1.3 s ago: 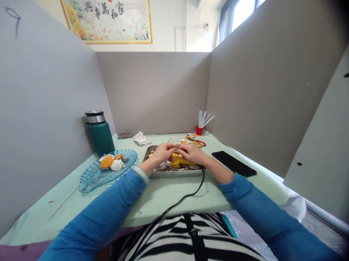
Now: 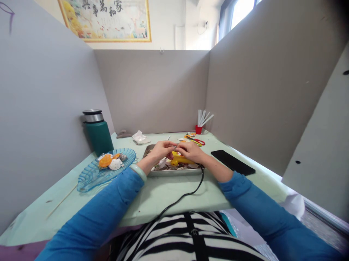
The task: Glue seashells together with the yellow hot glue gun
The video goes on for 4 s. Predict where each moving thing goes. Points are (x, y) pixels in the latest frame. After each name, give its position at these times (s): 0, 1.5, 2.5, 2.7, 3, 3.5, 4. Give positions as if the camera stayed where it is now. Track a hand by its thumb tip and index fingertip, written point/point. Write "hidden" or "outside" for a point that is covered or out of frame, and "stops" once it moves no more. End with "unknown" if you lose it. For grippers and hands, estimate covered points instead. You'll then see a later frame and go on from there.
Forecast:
left hand: (175, 149)/(177, 146) (170, 145)/(170, 144) (175, 148)/(179, 144) stops

